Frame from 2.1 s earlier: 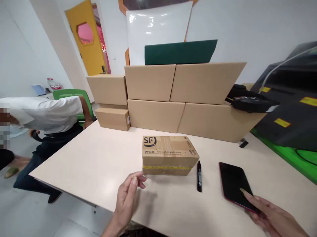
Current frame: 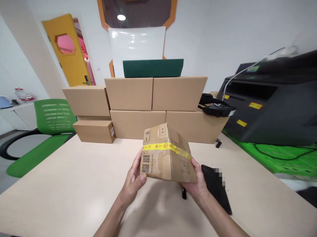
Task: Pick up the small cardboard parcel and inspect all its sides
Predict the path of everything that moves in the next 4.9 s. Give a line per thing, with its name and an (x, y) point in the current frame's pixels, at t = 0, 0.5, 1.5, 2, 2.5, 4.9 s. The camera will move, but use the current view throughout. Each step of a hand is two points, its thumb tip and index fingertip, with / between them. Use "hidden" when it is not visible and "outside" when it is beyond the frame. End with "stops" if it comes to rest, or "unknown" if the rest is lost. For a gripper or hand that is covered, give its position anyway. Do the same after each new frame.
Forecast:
small cardboard parcel with yellow tape: (167, 155) (168, 162) (162, 169) (163, 170) (162, 170) (161, 175)
left hand: (144, 173)/(143, 149) (140, 171)/(141, 152) (145, 164)/(142, 156) (143, 167)/(144, 159) (143, 166)/(140, 159) (144, 173)/(135, 156)
right hand: (189, 156)/(182, 156) (188, 161)/(184, 157) (182, 168)/(181, 155) stops

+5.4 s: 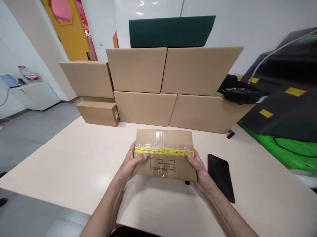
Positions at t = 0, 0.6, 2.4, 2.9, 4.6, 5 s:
small cardboard parcel with yellow tape: (164, 154) (162, 155) (175, 152) (164, 153) (139, 154) (137, 142)
left hand: (148, 153)/(143, 141) (139, 142)/(145, 143) (143, 170)/(138, 139) (139, 158)/(136, 136) (108, 157)/(113, 146) (104, 157)/(117, 148)
right hand: (189, 153)/(184, 147) (183, 169)/(197, 151) (197, 170)/(197, 141) (195, 168)/(193, 137) (187, 177)/(175, 149) (175, 188)/(170, 150)

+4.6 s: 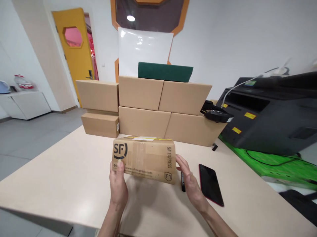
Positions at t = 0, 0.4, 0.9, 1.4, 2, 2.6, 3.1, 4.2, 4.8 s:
small cardboard parcel with yellow tape: (145, 159) (144, 148) (148, 148) (153, 159) (153, 156) (154, 154) (159, 158) (157, 155) (161, 155)
left hand: (120, 160)/(121, 153) (115, 160)/(123, 156) (119, 161)/(124, 156) (125, 164)/(124, 155) (129, 163)/(130, 158) (128, 162)/(135, 157) (135, 167)/(133, 152) (132, 161)/(135, 153) (141, 173)/(136, 153)
right hand: (186, 177)/(174, 156) (177, 183)/(172, 153) (181, 162)/(178, 143) (182, 159)/(179, 144) (192, 168)/(186, 143) (168, 152)/(170, 133) (183, 142)/(175, 138) (189, 153)/(179, 147) (187, 153)/(180, 152)

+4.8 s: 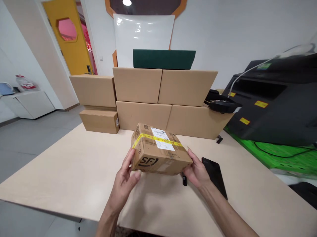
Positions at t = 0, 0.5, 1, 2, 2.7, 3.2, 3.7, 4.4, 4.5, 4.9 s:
small cardboard parcel with yellow tape: (160, 150) (161, 156) (157, 150) (166, 146) (160, 169) (151, 164) (152, 165) (155, 163) (159, 162) (160, 162)
left hand: (138, 170)/(133, 150) (146, 173)/(139, 152) (132, 156)/(128, 151) (138, 158)/(127, 143) (137, 155)/(128, 140) (143, 150)/(120, 138) (148, 155)/(124, 137) (153, 154)/(137, 136) (152, 158)/(138, 136) (146, 161)/(141, 140)
right hand: (187, 148)/(180, 146) (195, 150)/(180, 156) (185, 178)/(187, 140) (183, 151)/(180, 146) (171, 155)/(166, 135) (157, 163)/(168, 135) (161, 163)/(171, 138) (166, 162)/(176, 137) (171, 161)/(178, 137) (175, 163)/(174, 138)

